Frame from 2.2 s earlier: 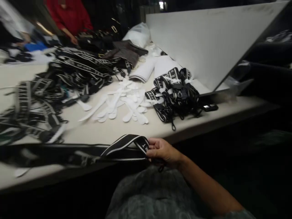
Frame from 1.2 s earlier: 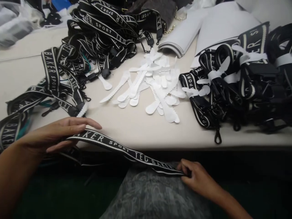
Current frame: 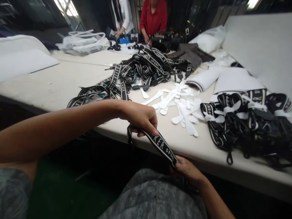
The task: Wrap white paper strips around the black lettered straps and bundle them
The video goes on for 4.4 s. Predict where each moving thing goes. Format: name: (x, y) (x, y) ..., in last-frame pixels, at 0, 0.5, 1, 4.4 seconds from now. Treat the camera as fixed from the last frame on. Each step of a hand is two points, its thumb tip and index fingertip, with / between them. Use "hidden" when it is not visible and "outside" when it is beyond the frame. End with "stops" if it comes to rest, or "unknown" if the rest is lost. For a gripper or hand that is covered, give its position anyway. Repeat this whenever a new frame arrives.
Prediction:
black lettered strap: (157, 143) (194, 92) outside (202, 96)
left hand: (160, 139)/(151, 138) (170, 97)/(177, 92) unknown
right hand: (175, 167)/(170, 169) (245, 119)/(222, 125) (184, 89)/(171, 97) (223, 75)/(221, 69)

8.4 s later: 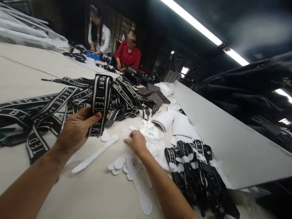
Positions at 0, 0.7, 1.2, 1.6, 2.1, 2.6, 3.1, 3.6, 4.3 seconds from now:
black lettered strap: (100, 106) (128, 128) (136, 147) (133, 143) (130, 144) (129, 156) (128, 163) (129, 163) (130, 168)
white paper strip: (128, 136) (144, 126) (137, 135) (135, 138) (134, 143) (136, 143) (134, 144) (133, 145) (134, 148)
left hand: (105, 113)/(104, 108) (123, 136)/(125, 132) (139, 146)/(136, 137) (138, 144)/(134, 141) (134, 143)/(129, 143) (137, 151)/(138, 149) (139, 145)/(134, 143) (135, 144)/(135, 145) (136, 151)/(133, 149)
right hand: (125, 140)/(129, 138) (136, 125)/(136, 125) (137, 143)/(138, 147) (143, 146)/(142, 144) (139, 147)/(135, 142) (138, 147)/(135, 146) (135, 147)/(135, 147) (134, 147)/(135, 150) (133, 148)/(135, 150)

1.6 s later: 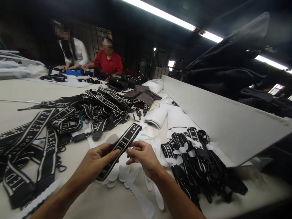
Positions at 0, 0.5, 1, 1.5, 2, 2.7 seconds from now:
black lettered strap: (120, 150) (116, 152) (117, 164) (120, 171) (120, 172) (122, 176)
white paper strip: (120, 145) (120, 149) (123, 149) (123, 151) (121, 152) (124, 154)
left hand: (122, 150)/(121, 148) (119, 150)/(117, 151) (125, 157)/(128, 154) (127, 150)/(124, 149) (123, 150)/(125, 151) (125, 157)/(124, 156)
right hand: (126, 150)/(129, 148) (124, 153)/(120, 149) (123, 153)/(122, 153) (124, 153)/(125, 153) (123, 154)/(125, 156) (122, 154)/(126, 156)

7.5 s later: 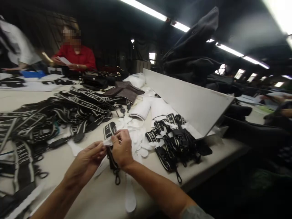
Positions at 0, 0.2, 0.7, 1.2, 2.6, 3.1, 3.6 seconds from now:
black lettered strap: (112, 149) (110, 149) (124, 136) (189, 116) (179, 125) stops
white paper strip: (109, 142) (107, 140) (127, 125) (187, 106) (178, 121) stops
right hand: (113, 137)/(114, 140) (116, 135)/(118, 139) (132, 123)/(134, 127) (188, 102)/(188, 104) unknown

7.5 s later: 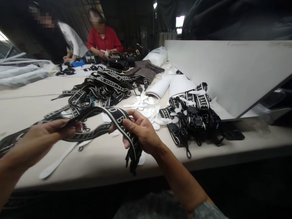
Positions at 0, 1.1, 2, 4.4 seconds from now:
black lettered strap: (112, 117) (109, 127) (139, 145) hidden
right hand: (124, 119)/(121, 117) (111, 113)/(119, 91) (136, 135)/(140, 117) (137, 109)/(136, 113)

